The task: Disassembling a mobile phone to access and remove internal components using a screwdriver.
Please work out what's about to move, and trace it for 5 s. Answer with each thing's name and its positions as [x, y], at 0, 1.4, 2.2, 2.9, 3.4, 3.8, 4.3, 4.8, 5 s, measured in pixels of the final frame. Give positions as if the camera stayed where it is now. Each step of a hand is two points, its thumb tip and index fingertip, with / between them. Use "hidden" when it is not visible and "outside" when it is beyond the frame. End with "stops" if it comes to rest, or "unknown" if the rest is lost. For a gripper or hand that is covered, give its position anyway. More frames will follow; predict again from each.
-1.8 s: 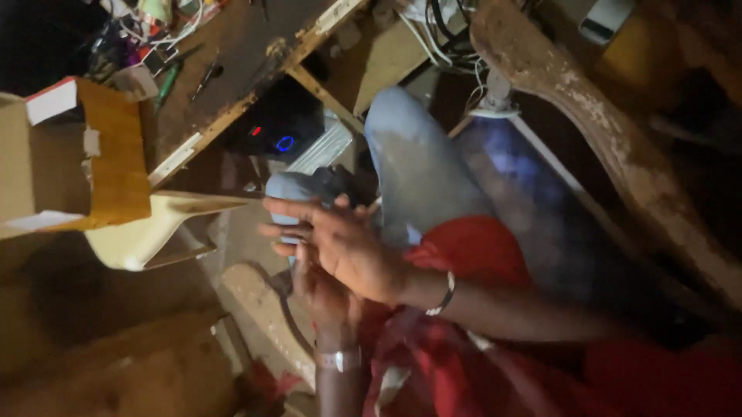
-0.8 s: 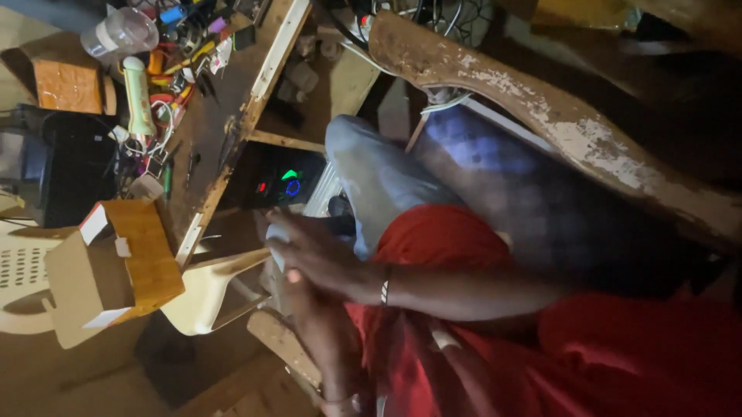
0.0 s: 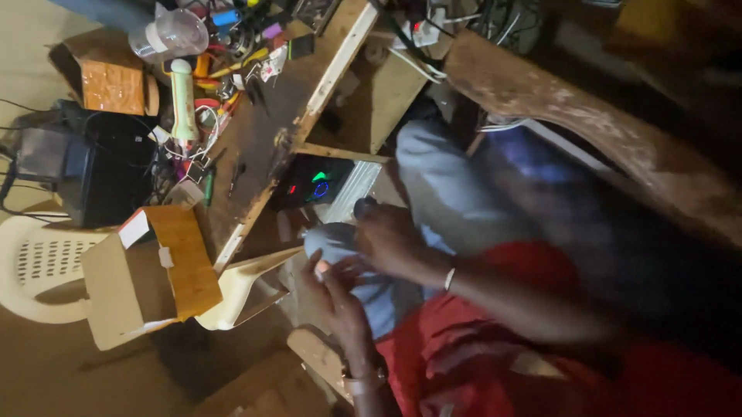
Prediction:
lime-green and black keypad phone: hidden [304, 289] [290, 239] [287, 243] [287, 241] [285, 243] [282, 243] [279, 244] [276, 240]
right hand: [349, 253]/[365, 248] [265, 328]/[262, 330] [303, 228]/[301, 232] [307, 230]/[308, 254] [312, 240]/[295, 247] [310, 245]/[298, 250] [303, 243]/[297, 257] [301, 243]/[295, 254] [296, 251]/[291, 245]

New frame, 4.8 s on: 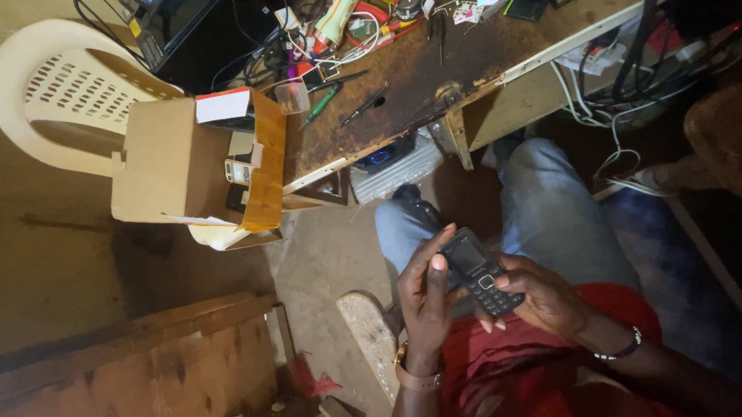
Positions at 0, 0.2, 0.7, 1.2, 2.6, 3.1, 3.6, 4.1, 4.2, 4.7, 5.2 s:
lime-green and black keypad phone: [480, 272] [468, 263] [460, 265] [461, 264] [450, 266] [442, 260] [446, 257] [451, 272] [448, 261] [453, 270] [458, 269]
left hand: [439, 260]/[450, 231] [448, 253]/[434, 212] [455, 257]/[438, 215] [461, 259]/[443, 218] [451, 275]/[446, 232] [440, 251]/[436, 229] [442, 249]/[439, 227] [438, 252]/[430, 229] [436, 242]/[434, 222] [437, 243]/[437, 223] [457, 254]/[440, 222]
right hand: [497, 280]/[466, 281] [483, 284]/[461, 267] [490, 305]/[454, 250] [489, 308]/[457, 250] [496, 314]/[456, 256] [472, 324]/[439, 264] [467, 317]/[440, 249] [469, 299]/[454, 247] [476, 301]/[455, 246] [478, 317]/[450, 256] [489, 320]/[453, 258]

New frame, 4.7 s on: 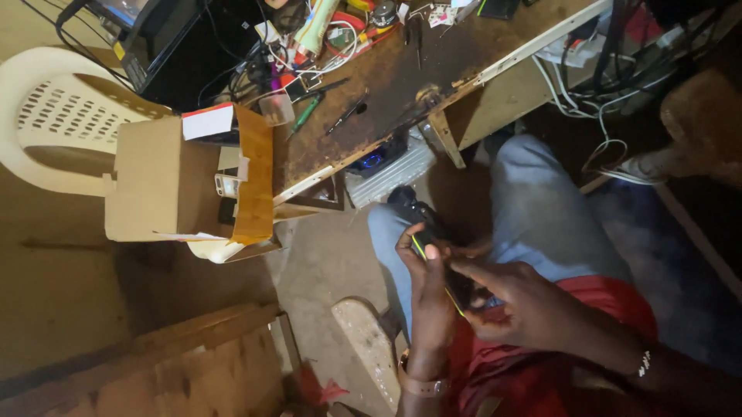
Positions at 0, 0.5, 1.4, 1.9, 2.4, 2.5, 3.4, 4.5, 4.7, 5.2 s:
lime-green and black keypad phone: [443, 273] [448, 273] [454, 268] [460, 266] [463, 295] [456, 290] [411, 237] [390, 135] [392, 139] [396, 138]
left hand: [425, 248]/[425, 227] [444, 258]/[428, 227] [482, 297]/[439, 224] [480, 305]/[443, 222] [476, 328]/[446, 241] [474, 324]/[446, 238] [421, 241]/[386, 196] [377, 136]/[394, 123] [380, 140]/[395, 130] [383, 139]/[398, 130]
right hand: [471, 319]/[440, 259] [483, 321]/[444, 261] [465, 277]/[445, 241] [464, 270]/[444, 235] [454, 265]/[447, 263] [450, 264]/[442, 261] [440, 277]/[409, 241] [390, 145]/[366, 107] [394, 146]/[369, 113] [397, 140]/[368, 114]

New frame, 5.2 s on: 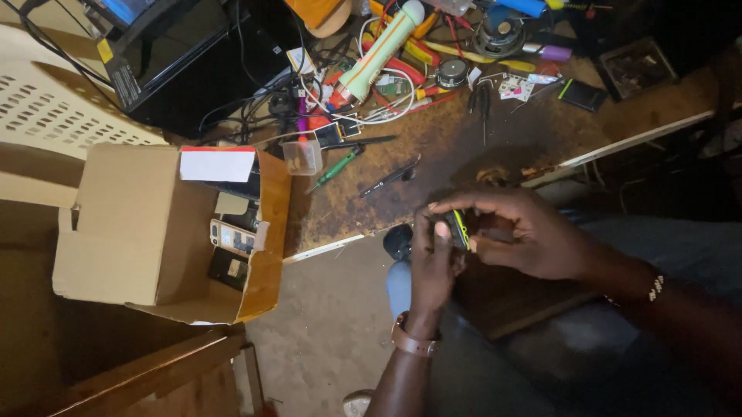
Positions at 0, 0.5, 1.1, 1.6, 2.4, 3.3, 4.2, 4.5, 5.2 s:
lime-green and black keypad phone: [457, 231] [457, 236] [463, 238] [452, 242] [432, 232] [431, 232] [423, 226] [414, 228] [411, 216]
black phone back cover: hidden hidden hidden hidden [423, 220] [422, 220] [448, 181] [428, 157] [412, 161]
left hand: [436, 223]/[447, 209] [434, 227]/[445, 211] [452, 246]/[446, 204] [430, 252]/[439, 198] [448, 244]/[381, 184] [460, 247]/[382, 180] [441, 246]/[393, 181] [392, 244]/[420, 193] [403, 225]/[374, 185]
right hand: [469, 245]/[436, 206] [468, 254]/[433, 203] [468, 257]/[441, 220] [463, 270]/[433, 252] [462, 252]/[429, 219] [481, 259]/[441, 225] [492, 204]/[465, 179] [471, 189]/[445, 168] [451, 242]/[431, 222]

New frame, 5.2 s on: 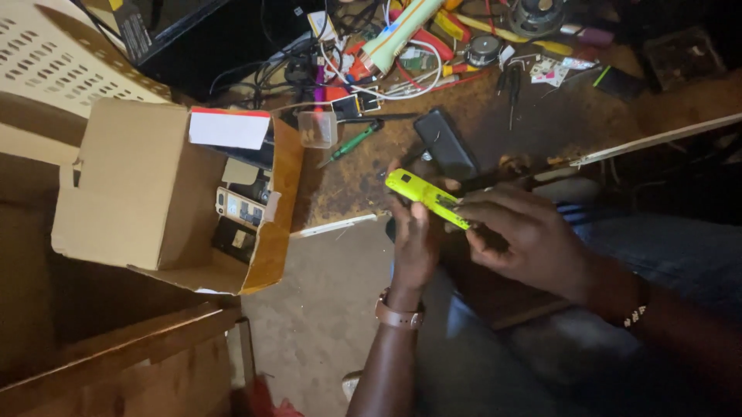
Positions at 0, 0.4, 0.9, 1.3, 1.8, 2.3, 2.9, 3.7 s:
lime-green and black keypad phone: [430, 199] [434, 193] [447, 193] [461, 190] [462, 193] [437, 193] [434, 198] [318, 200]
left hand: [422, 207]/[391, 165] [446, 208]/[396, 162] [459, 214]/[396, 153] [471, 213]/[436, 155] [471, 215]/[461, 180] [432, 204]/[449, 156] [426, 218]/[447, 155] [287, 220]/[313, 170]
right hand: [471, 229]/[452, 207] [473, 227]/[453, 201] [481, 236]/[471, 213] [479, 240]/[474, 219] [476, 240]/[481, 228] [468, 245]/[459, 225] [481, 236]/[463, 223] [422, 167]/[430, 146]

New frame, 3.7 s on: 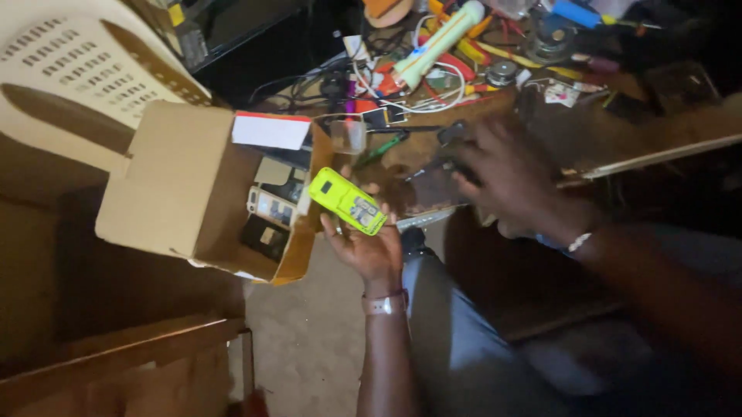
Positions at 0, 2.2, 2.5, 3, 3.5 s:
lime-green and black keypad phone: [348, 202] [138, 335] [144, 284] [220, 291] [388, 245]
green screwdriver: [383, 149] [500, 157] [504, 158] [518, 154] [539, 121]
yellow cardboard box: [218, 189] [218, 189] [248, 196] [271, 199] [264, 196]
left hand: [320, 218]/[345, 174] [155, 334]/[163, 288] [187, 261]/[127, 268] [235, 290]/[221, 270] [387, 247]/[385, 219]
right hand: [447, 173]/[454, 154] [527, 161]/[511, 134] [528, 169]/[526, 143] [543, 167]/[540, 137] [564, 149]/[546, 117]

